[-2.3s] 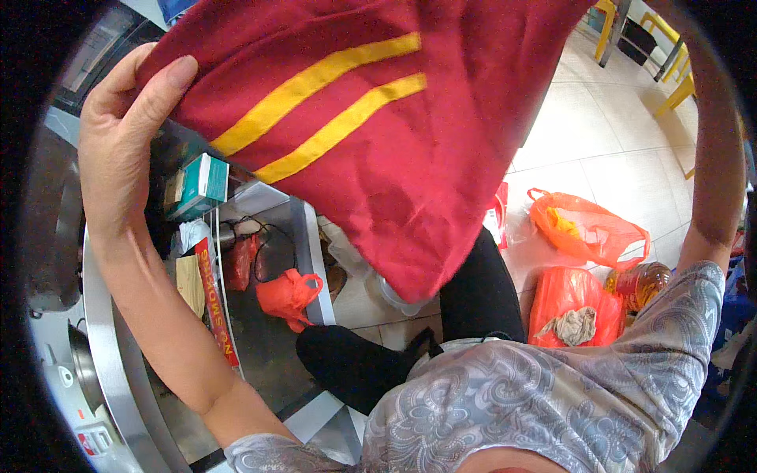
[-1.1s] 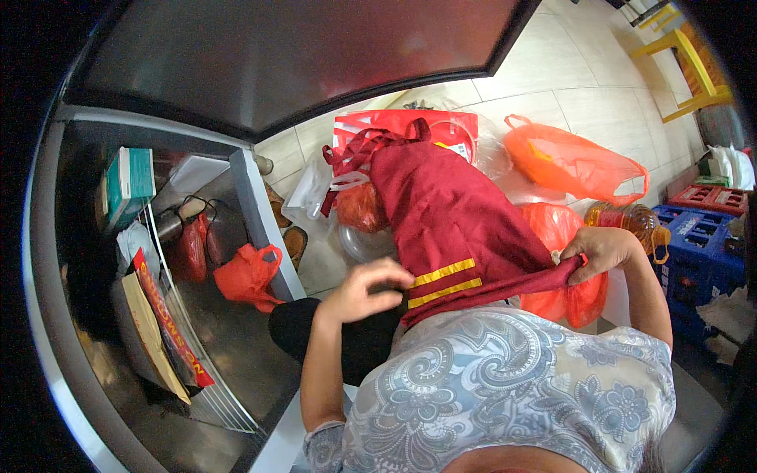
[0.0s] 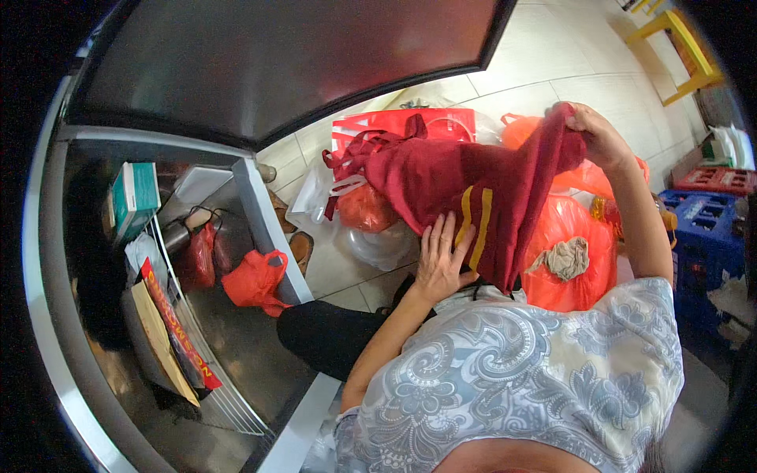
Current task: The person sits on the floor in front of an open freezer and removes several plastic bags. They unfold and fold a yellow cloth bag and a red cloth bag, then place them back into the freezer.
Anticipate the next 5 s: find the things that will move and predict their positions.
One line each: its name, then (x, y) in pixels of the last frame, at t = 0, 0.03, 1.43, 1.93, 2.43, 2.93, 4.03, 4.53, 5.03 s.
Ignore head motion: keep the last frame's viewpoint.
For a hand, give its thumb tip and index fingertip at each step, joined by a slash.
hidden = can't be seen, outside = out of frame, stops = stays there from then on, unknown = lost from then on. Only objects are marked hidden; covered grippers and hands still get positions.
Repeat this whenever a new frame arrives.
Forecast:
dark red cloth apron with yellow stripes: (479, 195) (482, 196) (434, 204) (421, 207) (401, 190) (398, 133) (453, 207) (601, 119) (657, 124)
left hand: (477, 272)/(475, 230) (478, 270)/(476, 228) (378, 224)/(371, 217) (401, 249)/(396, 229) (379, 228)/(374, 205) (423, 222)/(409, 203) (470, 260)/(485, 239) (389, 223)/(390, 201) (444, 184)/(451, 161)
right hand: (570, 120)/(548, 120) (570, 118)/(548, 118) (455, 148)/(460, 131) (472, 231)/(458, 194) (447, 166)/(434, 146) (432, 77)/(413, 81) (489, 225)/(483, 214) (666, 127)/(650, 91) unknown

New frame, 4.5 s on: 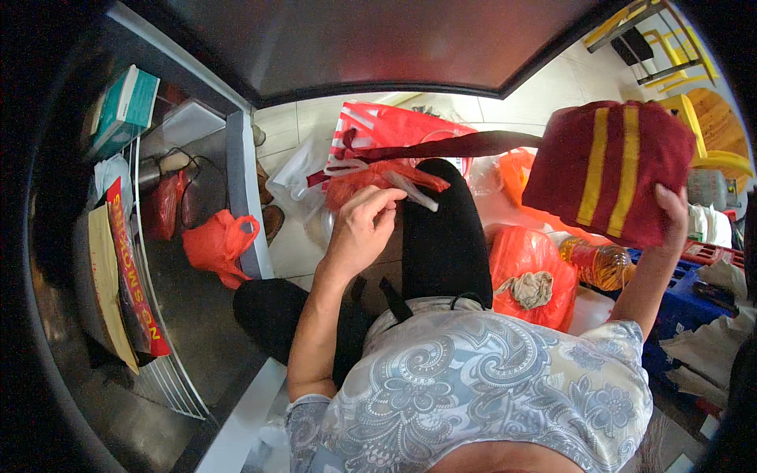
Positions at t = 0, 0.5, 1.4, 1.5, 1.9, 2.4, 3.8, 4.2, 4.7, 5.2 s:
dark red cloth apron with yellow stripes: (607, 169) (664, 180) (524, 220) (507, 195) (455, 132) (465, 227) (450, 242) (447, 245) (452, 256) (453, 256)
left hand: (392, 211)/(401, 189) (469, 185)/(479, 166) (474, 233)/(494, 173) (455, 201)/(467, 171) (415, 158)/(429, 142) (452, 245)/(467, 236) (449, 268)/(458, 263) (455, 261)/(478, 244) (421, 279)/(428, 270) (421, 285)/(426, 278)
right hand: (661, 188)/(654, 157) (738, 213)/(734, 174) (572, 213)/(533, 162) (551, 184)/(511, 126) (514, 203)/(498, 182) (473, 289)/(456, 272) (482, 276)/(480, 272) (481, 284)/(469, 263) (467, 266)/(467, 235) (466, 267)/(474, 229)

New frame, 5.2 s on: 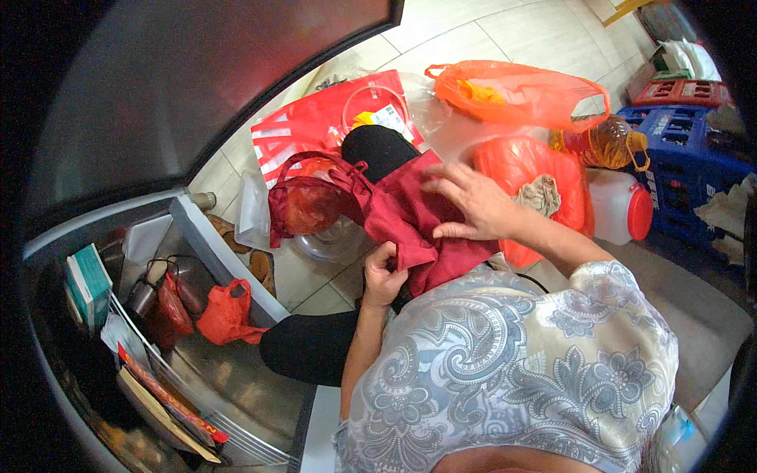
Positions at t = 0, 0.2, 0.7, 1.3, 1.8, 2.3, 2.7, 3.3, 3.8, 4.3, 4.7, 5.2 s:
left hand: (408, 264)/(408, 256) (410, 264)/(409, 258) (422, 264)/(414, 250) (424, 263)/(426, 260) (426, 262)/(424, 259) (406, 287)/(424, 255) (416, 220)/(419, 210) (417, 227)/(414, 209) (411, 215)/(410, 206) (404, 224)/(407, 212) (381, 211)/(375, 207) (409, 221)/(397, 205)
right hand: (439, 230)/(428, 186) (427, 215)/(414, 174) (462, 264)/(437, 258) (452, 223)/(433, 206) (447, 227)/(427, 217) (458, 228)/(433, 215) (453, 229)/(427, 217) (439, 212)/(428, 199) (441, 201)/(421, 190) (430, 246)/(426, 220) (445, 240)/(435, 224) (426, 211)/(409, 195)

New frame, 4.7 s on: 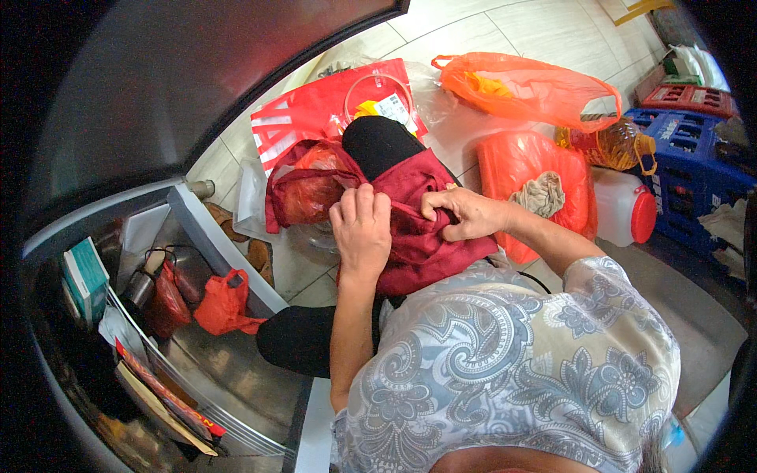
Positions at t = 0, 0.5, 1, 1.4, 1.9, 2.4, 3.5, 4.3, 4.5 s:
left hand: (382, 204)/(376, 201) (410, 215)/(398, 198) (413, 224)/(415, 199) (414, 234)/(410, 219) (394, 207)/(387, 210) (406, 229)/(402, 210) (415, 228)/(413, 225) (402, 226)/(396, 211) (401, 219)/(389, 196)
right hand: (447, 236)/(437, 219) (429, 205)/(412, 188) (428, 217)/(424, 211) (427, 225)/(425, 212) (421, 221)/(404, 194) (417, 219)/(413, 199) (408, 161)/(415, 173) (416, 218)/(406, 202) (415, 215)/(407, 197)

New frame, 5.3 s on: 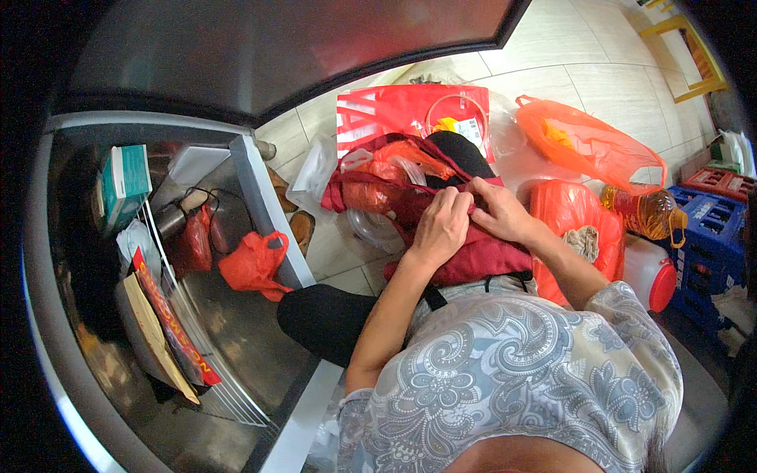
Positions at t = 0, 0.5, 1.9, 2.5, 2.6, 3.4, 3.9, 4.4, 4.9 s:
left hand: (464, 211)/(465, 203) (468, 239)/(472, 234) (482, 254)/(486, 253) (472, 217)/(478, 205) (482, 226)/(487, 218) (445, 221)/(486, 198) (333, 170)/(321, 132) (420, 198)/(428, 177) (429, 255)/(445, 222)
right hand: (474, 212)/(468, 194) (485, 227)/(478, 214) (501, 247)/(489, 232) (500, 244)/(501, 222) (496, 272)/(490, 260) (481, 250)/(478, 212) (484, 250)/(485, 232) (486, 250)/(490, 242) (520, 215)/(522, 211)

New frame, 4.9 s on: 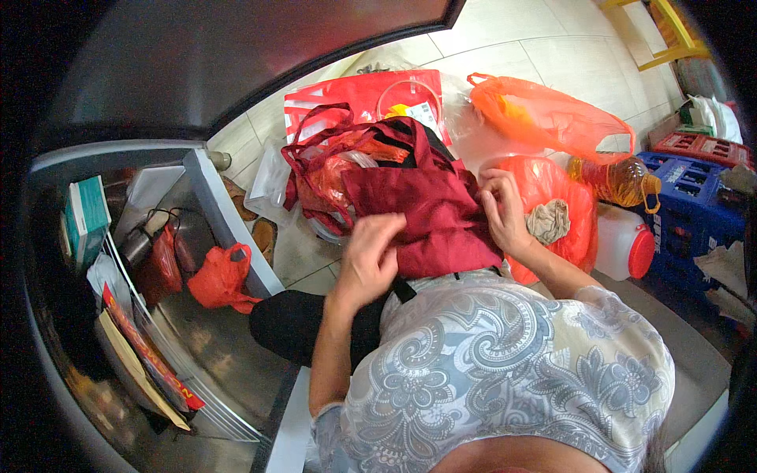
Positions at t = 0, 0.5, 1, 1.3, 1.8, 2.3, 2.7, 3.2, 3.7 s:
dark red cloth apron with yellow stripes: (432, 221) (422, 216) (409, 185) (357, 149) (379, 127) (445, 261) (438, 310) (420, 279) (417, 292)
left hand: (390, 249)/(402, 213) (400, 255)/(406, 241) (363, 208)/(362, 176) (341, 156)/(292, 91) (317, 256)/(308, 209) (452, 261)/(448, 221) (438, 304)/(422, 284) (447, 300)/(469, 275) (432, 297)/(454, 275)
right hand: (482, 196)/(483, 193) (498, 263)/(472, 235) (479, 113)/(476, 95) (316, 78)/(291, 59) (390, 249)/(382, 239) (412, 380)/(409, 367) (530, 347)/(513, 326) (425, 233)/(409, 213) (440, 282)/(409, 269)

